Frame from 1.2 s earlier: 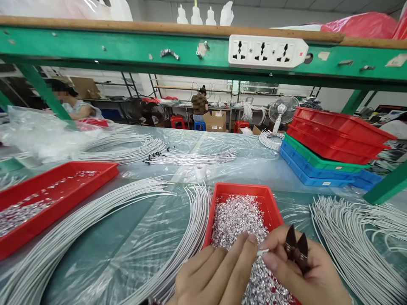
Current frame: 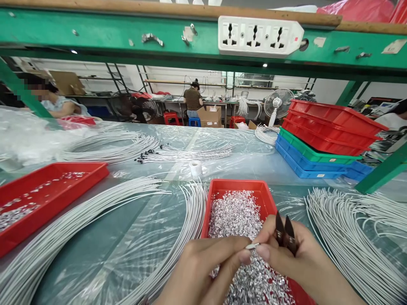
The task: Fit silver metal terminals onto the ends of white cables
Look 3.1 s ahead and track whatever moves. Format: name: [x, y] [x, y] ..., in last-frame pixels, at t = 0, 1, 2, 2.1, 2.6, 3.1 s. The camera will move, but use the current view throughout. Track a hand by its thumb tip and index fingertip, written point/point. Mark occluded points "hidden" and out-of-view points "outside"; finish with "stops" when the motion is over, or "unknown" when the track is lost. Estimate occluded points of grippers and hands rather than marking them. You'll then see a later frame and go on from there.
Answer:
dark thread snips: [285, 236] [285, 233] [279, 228] [279, 228] [281, 232] [283, 229]
white cable: [251, 247] [253, 247] [249, 239] [248, 238] [249, 241] [242, 238]
left hand: [245, 251]/[257, 262] [244, 249]/[257, 260] [248, 233]/[242, 253] [247, 232]/[243, 252] [249, 234]/[243, 257] [244, 230]/[238, 256]
right hand: [250, 250]/[260, 251] [252, 248]/[260, 252] [249, 241]/[262, 243] [249, 243]/[262, 243] [252, 250]/[263, 246] [252, 249]/[264, 243]

